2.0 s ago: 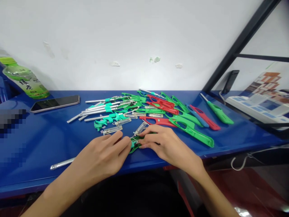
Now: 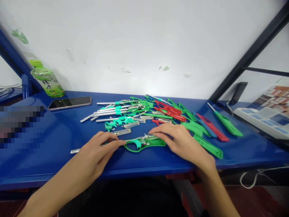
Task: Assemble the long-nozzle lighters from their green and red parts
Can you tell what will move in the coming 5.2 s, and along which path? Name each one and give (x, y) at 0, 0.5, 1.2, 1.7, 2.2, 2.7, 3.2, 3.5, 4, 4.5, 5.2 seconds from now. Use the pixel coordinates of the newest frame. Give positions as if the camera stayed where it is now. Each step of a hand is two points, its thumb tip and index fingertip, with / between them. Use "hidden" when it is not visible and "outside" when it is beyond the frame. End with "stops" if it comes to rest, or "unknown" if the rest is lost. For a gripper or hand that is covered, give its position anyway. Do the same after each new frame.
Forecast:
green long-nozzle lighter body: (135, 144) (135, 144) (135, 148) (138, 152) (139, 151) stops
clear lighter fuel tank: (151, 137) (153, 138) (156, 143) (158, 144) (157, 147) stops
left hand: (116, 147)/(128, 141) (115, 147)/(127, 142) (116, 149)/(124, 141) (145, 154)/(148, 140) (146, 154)/(148, 144) (145, 153)/(150, 149) (144, 154)/(149, 152) stops
right hand: (156, 133)/(148, 134) (152, 142)/(146, 136) (153, 147)/(147, 143) (155, 147)/(150, 144) (156, 153)/(151, 148) stops

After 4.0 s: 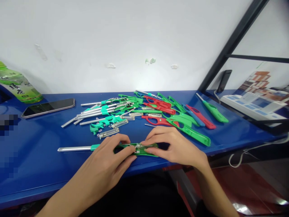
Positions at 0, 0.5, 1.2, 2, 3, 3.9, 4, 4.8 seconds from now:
green long-nozzle lighter body: (130, 149) (129, 149) (129, 150) (128, 149) (123, 151) stops
clear lighter fuel tank: (147, 146) (146, 146) (147, 146) (146, 146) (141, 147) hidden hidden (144, 143)
left hand: (130, 155)/(137, 150) (133, 153)/(137, 152) (132, 154)/(137, 150) (132, 154)/(137, 151) (113, 148)/(119, 146) stops
right hand: (145, 151)/(140, 149) (145, 150)/(140, 147) (145, 151)/(141, 147) (144, 150)/(140, 148) (131, 159)/(128, 146) (134, 155)/(127, 150) (134, 155)/(127, 150) (139, 145)/(131, 141)

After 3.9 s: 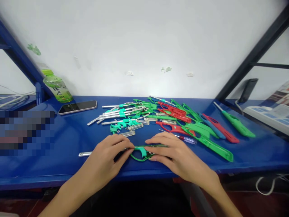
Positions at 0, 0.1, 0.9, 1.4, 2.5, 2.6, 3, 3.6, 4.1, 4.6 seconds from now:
green lighter cover shell: (209, 142) (209, 142) (209, 142) (209, 142) (211, 140) (205, 134) (155, 149) (150, 138) (149, 150) (150, 150)
left hand: (131, 148)/(135, 149) (131, 147)/(134, 150) (131, 146)/(134, 149) (135, 163)/(146, 151) (127, 156)/(139, 144) (125, 153)/(133, 134) (117, 151)/(134, 145) (122, 142)/(132, 134) (124, 146)/(133, 141) (122, 149)/(132, 144)
right hand: (150, 158)/(142, 152) (149, 159)/(142, 152) (156, 149)/(148, 144) (169, 136)/(163, 140) (209, 144)/(208, 140) (208, 142)/(208, 127) (160, 160)/(157, 129) (158, 140)/(154, 132) (155, 153)/(153, 144) (154, 154)/(152, 145)

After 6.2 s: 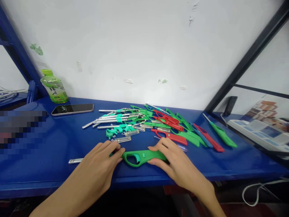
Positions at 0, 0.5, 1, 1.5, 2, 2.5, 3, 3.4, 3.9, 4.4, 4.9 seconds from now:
green long-nozzle lighter body: (134, 159) (135, 157) (137, 159) (139, 163) (139, 164) (140, 163) (135, 158) (132, 158) (135, 153) (135, 160) (134, 162)
green lighter cover shell: (145, 156) (146, 156) (147, 158) (147, 162) (147, 164) (148, 163) (146, 157) (143, 157) (148, 155) (146, 159) (145, 161)
left hand: (112, 155)/(125, 154) (120, 155)/(131, 154) (115, 157)/(133, 157) (119, 162)/(136, 161) (120, 168)/(137, 165) (128, 166)/(139, 158) (121, 158)/(130, 152) (118, 155)/(127, 151) (119, 157)/(129, 149) (127, 162)/(129, 156) (125, 165)/(131, 158)
right hand: (150, 161)/(148, 152) (150, 164)/(147, 155) (149, 166)/(146, 158) (146, 172)/(145, 157) (147, 170)/(145, 158) (147, 169)/(145, 157) (151, 167)/(147, 149) (156, 167)/(149, 154) (155, 161)/(153, 148) (153, 164)/(149, 155) (156, 166)/(148, 157)

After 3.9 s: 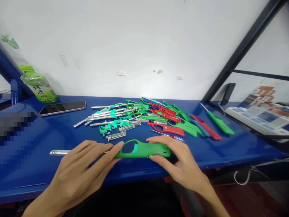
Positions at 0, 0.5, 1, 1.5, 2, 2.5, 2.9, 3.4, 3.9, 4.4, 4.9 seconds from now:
green long-nozzle lighter body: (129, 149) (130, 156) (129, 159) (132, 150) (132, 155) (133, 158) (133, 161) (129, 165) (135, 163) (130, 168) (126, 162)
green lighter cover shell: (142, 150) (141, 154) (140, 157) (145, 149) (145, 153) (146, 155) (145, 157) (141, 165) (147, 161) (143, 165) (136, 160)
left hand: (113, 154)/(121, 145) (120, 159)/(123, 152) (119, 162)/(125, 155) (103, 150)/(114, 141) (96, 156)/(115, 150) (89, 166)/(120, 157) (91, 173)/(122, 160) (94, 158)/(118, 148) (110, 160)/(122, 161) (107, 155)/(110, 162) (98, 165)/(107, 173)
right hand: (151, 156)/(147, 143) (148, 159)/(143, 150) (151, 160)/(142, 152) (156, 153)/(150, 147) (155, 160)/(148, 151) (155, 160)/(149, 152) (156, 160)/(147, 152) (154, 201)/(137, 183) (143, 170)/(145, 167) (132, 164)/(143, 180) (135, 166)/(134, 153)

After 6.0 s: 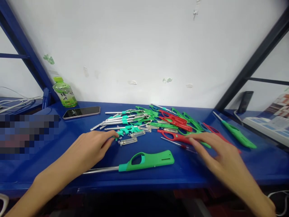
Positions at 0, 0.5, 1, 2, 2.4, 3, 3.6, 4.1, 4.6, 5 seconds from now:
small purple-handled screwdriver: (182, 146) (180, 146) (179, 146) (179, 146) (183, 145) (192, 106) (170, 116) (174, 116) (172, 117) (172, 129)
left hand: (114, 137)/(117, 138) (118, 138)/(120, 142) (119, 137)/(120, 140) (125, 132)/(122, 137) (120, 131)/(122, 133) (143, 132)/(141, 140) (145, 139)/(146, 142) (144, 139)/(146, 142) (146, 140)/(148, 142) (150, 143)/(152, 148)
right hand: (191, 141)/(186, 139) (192, 148)/(191, 147) (191, 148)/(188, 147) (190, 149)/(189, 147) (196, 147)/(193, 147) (216, 91)/(207, 87) (189, 102)/(181, 95) (191, 103)/(184, 96) (189, 104)/(181, 97) (180, 117)/(173, 115)

